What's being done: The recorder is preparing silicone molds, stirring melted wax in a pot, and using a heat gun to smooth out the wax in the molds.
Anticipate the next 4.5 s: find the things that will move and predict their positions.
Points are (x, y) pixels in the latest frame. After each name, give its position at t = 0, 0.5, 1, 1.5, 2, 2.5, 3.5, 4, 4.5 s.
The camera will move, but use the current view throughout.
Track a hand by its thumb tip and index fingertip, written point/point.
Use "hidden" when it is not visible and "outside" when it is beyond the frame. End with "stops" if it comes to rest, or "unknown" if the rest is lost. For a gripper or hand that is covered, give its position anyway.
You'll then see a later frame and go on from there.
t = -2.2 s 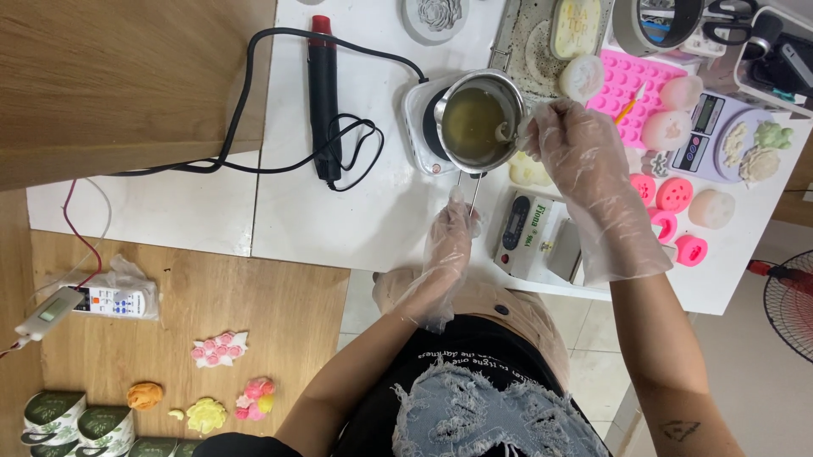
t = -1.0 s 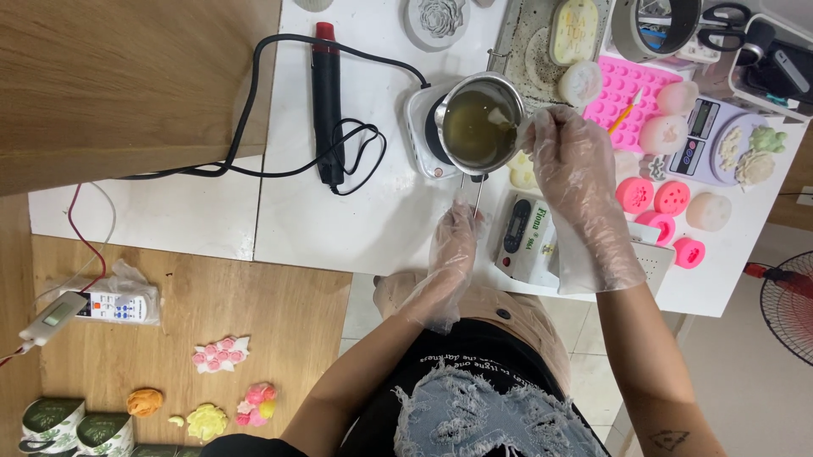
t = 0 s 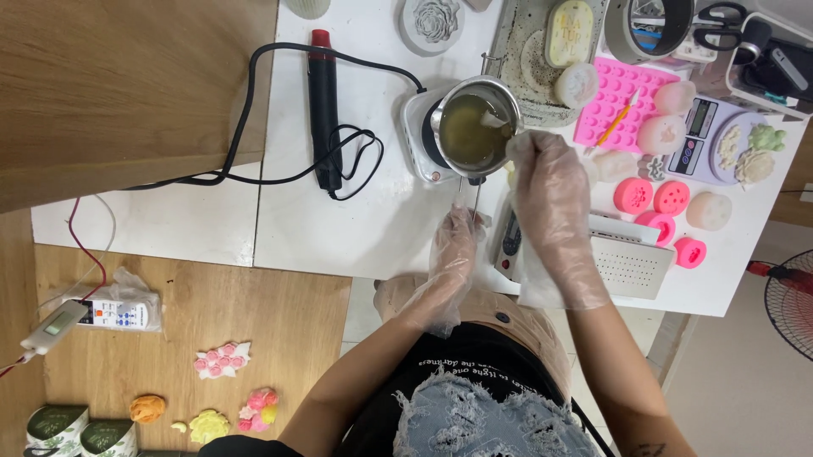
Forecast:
thin metal stirring spoon: (498, 124) (499, 121) (486, 121) (485, 119) (490, 124) (485, 126) (494, 119) (507, 114) (510, 101)
right hand: (522, 137)/(523, 145) (516, 152)/(515, 149) (515, 148)/(511, 142) (495, 151)/(493, 139) (512, 148)/(509, 138) (514, 137)/(510, 134) (516, 132)/(516, 129) (537, 118)/(528, 126) (536, 72)/(534, 77)

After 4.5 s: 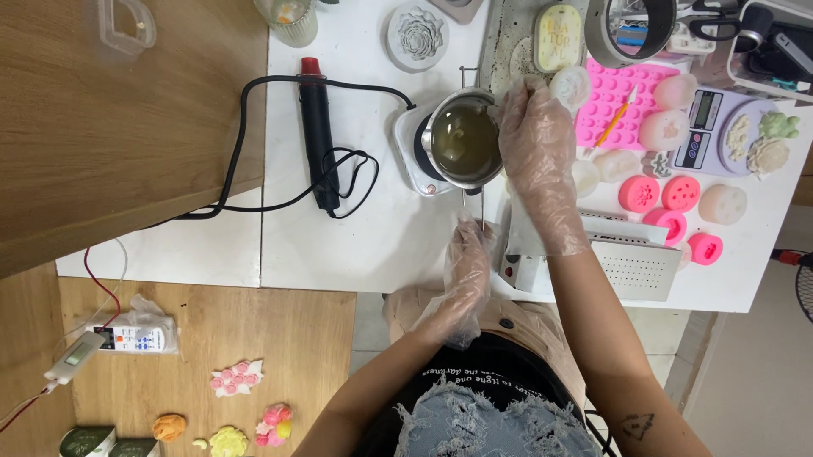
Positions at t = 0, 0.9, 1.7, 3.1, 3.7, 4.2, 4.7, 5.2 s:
thin metal stirring spoon: (494, 113) (465, 113) (483, 150) (511, 131) (504, 155) (482, 168) (468, 166) (460, 175)
left hand: (472, 222)/(482, 229) (462, 215)/(481, 238) (449, 213)/(471, 239) (452, 221)/(472, 231) (464, 217)/(483, 235) (465, 220)/(484, 237) (495, 233)/(493, 221) (505, 297)/(504, 275)
right hand: (517, 83)/(517, 87) (483, 100)/(489, 101) (473, 150)/(473, 148) (518, 139)/(519, 137) (512, 151)/(509, 162) (502, 164)/(502, 175) (490, 173)/(486, 183) (470, 186)/(466, 186)

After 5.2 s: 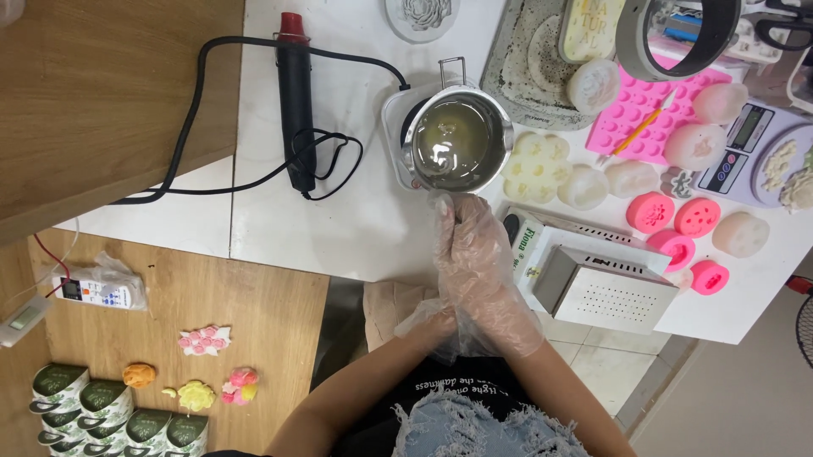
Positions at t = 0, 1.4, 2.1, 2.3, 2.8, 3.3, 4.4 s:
steel melting pot with wire handle: (457, 140) (452, 139) (446, 118) (447, 114) (449, 117) (440, 95) (446, 110)
thin metal stirring spoon: (433, 187) (461, 192) (447, 123) (451, 145) (450, 157) (450, 151) (493, 155)
left hand: (481, 302)/(484, 279) (420, 218)/(438, 229) (387, 189)/(395, 193) (386, 183)/(394, 188) (386, 175)/(387, 181) (362, 136)/(359, 141) (363, 146)/(359, 152)
right hand: (442, 203)/(439, 199) (504, 181)/(489, 156) (480, 157)/(459, 131) (482, 174)/(460, 151) (481, 177)/(453, 155) (486, 171)/(458, 153) (524, 158)/(504, 128)

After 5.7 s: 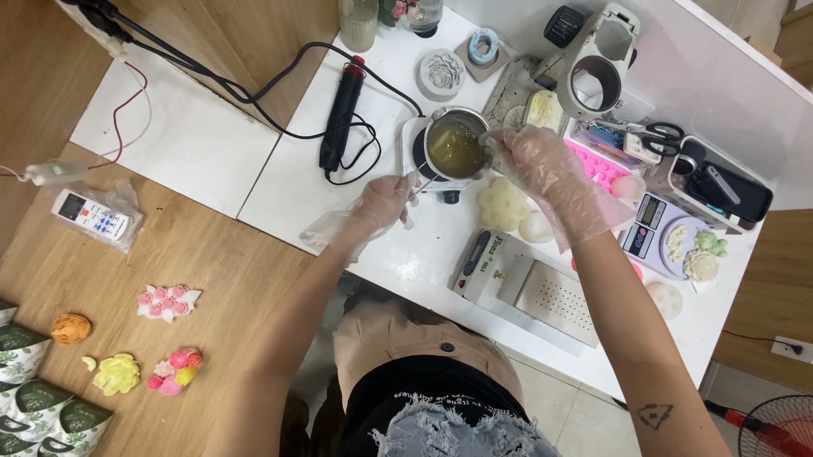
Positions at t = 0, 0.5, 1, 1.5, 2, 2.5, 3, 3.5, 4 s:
steel melting pot with wire handle: (457, 143) (454, 145) (444, 151) (438, 153) (443, 148) (442, 155) stops
thin metal stirring spoon: (475, 141) (483, 138) (468, 134) (464, 133) (454, 135) (447, 148) (446, 161) (454, 182) (473, 161)
left hand: (409, 177)/(411, 200) (391, 151)/(383, 157) (390, 124)/(363, 140) (396, 119)/(359, 129) (400, 118)/(366, 130) (399, 122)/(363, 131) (404, 121)/(369, 125) (404, 125)/(369, 126) (402, 125)/(364, 134)
right hand: (490, 146)/(488, 140) (504, 136)/(494, 129) (493, 152)/(492, 143) (481, 148)/(486, 144) (473, 146)/(480, 137) (460, 158)/(471, 159) (460, 167)/(471, 168) (495, 193)/(474, 176) (512, 175)/(497, 154)

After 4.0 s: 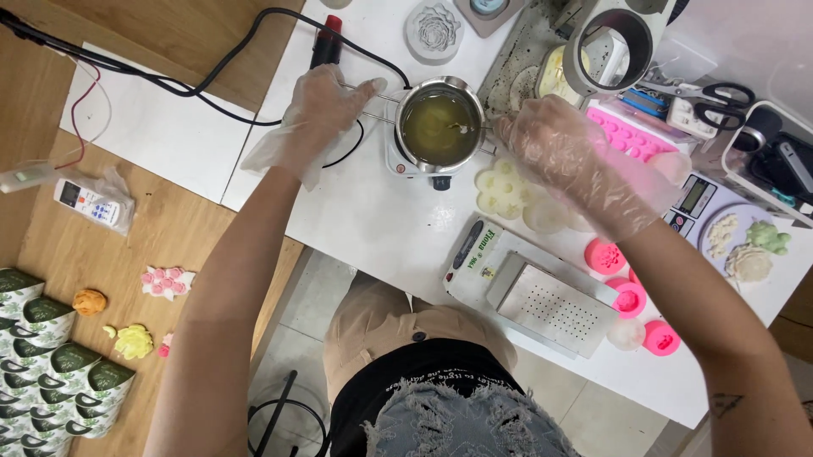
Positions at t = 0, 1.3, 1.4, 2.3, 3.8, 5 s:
steel melting pot with wire handle: (440, 126) (448, 108) (448, 105) (449, 106) (451, 106) (459, 102)
thin metal stirring spoon: (473, 128) (484, 142) (482, 141) (480, 137) (486, 120) (485, 135)
left hand: (384, 85)/(341, 97) (385, 155)/(389, 186) (383, 154)/(388, 183) (384, 151)/(384, 184) (393, 154)/(389, 189) (405, 155)/(409, 186)
right hand: (520, 147)/(503, 119) (507, 161)/(511, 154) (500, 162)/(504, 155) (495, 166)/(497, 154) (502, 151)/(501, 140) (499, 147)/(508, 144)

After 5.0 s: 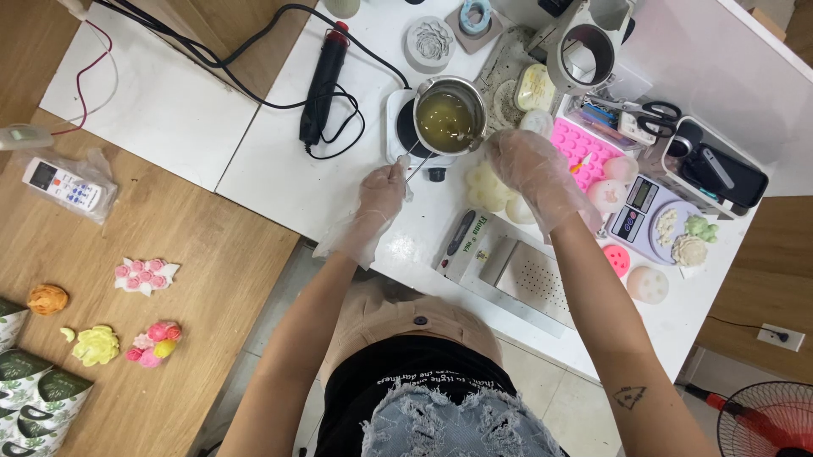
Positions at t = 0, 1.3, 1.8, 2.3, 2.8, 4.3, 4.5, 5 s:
steel melting pot with wire handle: (450, 116) (451, 117) (450, 118) (449, 119) (443, 122) (456, 129) (458, 134) (462, 140)
thin metal stirring spoon: (474, 138) (472, 117) (471, 117) (478, 119) (457, 118) (484, 141) (485, 140) (488, 130)
left hand: (402, 159)/(403, 189) (403, 167)/(407, 185) (404, 168)/(406, 185) (403, 169)/(405, 189) (397, 171)/(402, 189) (495, 170)/(498, 193) (500, 161)/(509, 185) (501, 158)/(516, 178)
right hand: (487, 146)/(491, 147) (487, 123)/(503, 119) (481, 114)/(495, 123) (487, 113)/(503, 125) (460, 119)/(473, 122) (493, 139)/(502, 144) (496, 147)/(504, 140) (507, 129)/(516, 128)

